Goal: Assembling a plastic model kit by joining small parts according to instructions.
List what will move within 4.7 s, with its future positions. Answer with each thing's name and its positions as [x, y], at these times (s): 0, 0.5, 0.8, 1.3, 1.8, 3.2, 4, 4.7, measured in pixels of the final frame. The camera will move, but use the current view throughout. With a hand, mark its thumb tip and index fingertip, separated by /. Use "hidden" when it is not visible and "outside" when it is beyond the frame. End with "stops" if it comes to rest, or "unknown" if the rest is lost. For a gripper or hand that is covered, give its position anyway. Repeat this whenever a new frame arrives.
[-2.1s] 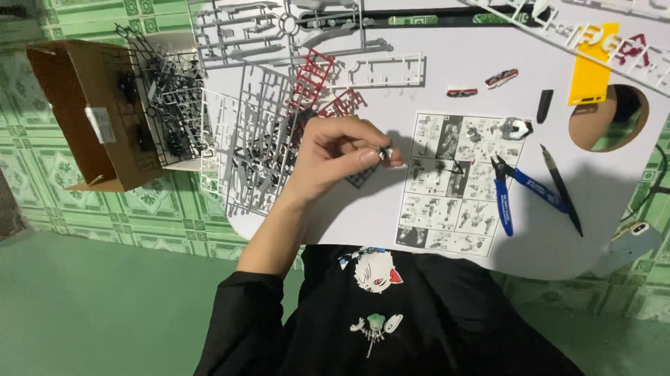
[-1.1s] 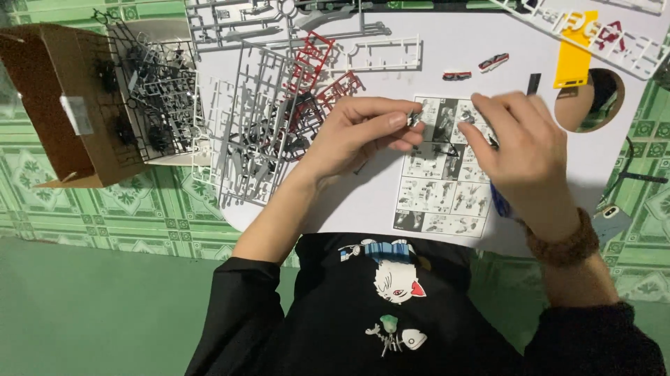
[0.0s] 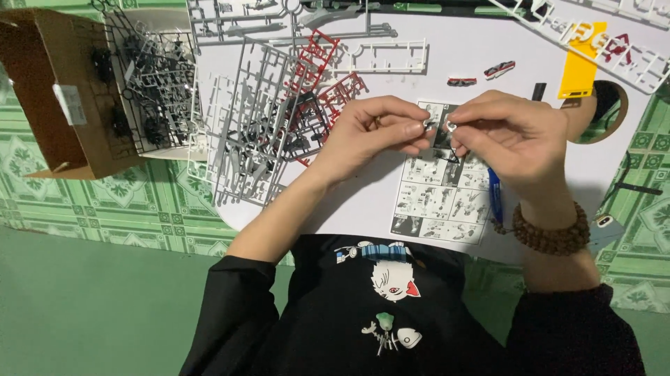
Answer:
small grey and black model subassembly: [428, 124] [436, 133] [438, 138] [436, 130] [435, 131] [430, 137] stops
left hand: [417, 133]/[429, 119] [427, 141]/[437, 128] [428, 145]/[437, 131] [425, 139]/[431, 119] [425, 135]/[432, 124] [420, 136]/[430, 130] stops
right hand: [456, 130]/[453, 115] [442, 131]/[445, 119] [446, 130]/[447, 120] [456, 128]/[461, 116] [454, 125]/[454, 118] [449, 122]/[451, 114] [443, 131]/[448, 115] [443, 130]/[454, 111]

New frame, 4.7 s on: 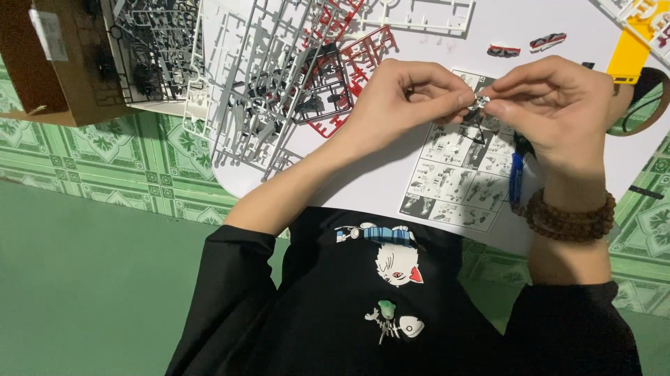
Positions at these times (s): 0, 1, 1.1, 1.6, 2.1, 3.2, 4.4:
small grey and black model subassembly: [474, 104] [473, 107] [472, 107] [475, 101] [478, 104] [483, 99] [485, 96]
right hand: [481, 102]/[498, 82] [481, 102]/[490, 98] [480, 102]/[489, 97] [480, 103]/[486, 90] [476, 104]/[487, 100] [483, 101]/[494, 100] [486, 95]/[493, 94]

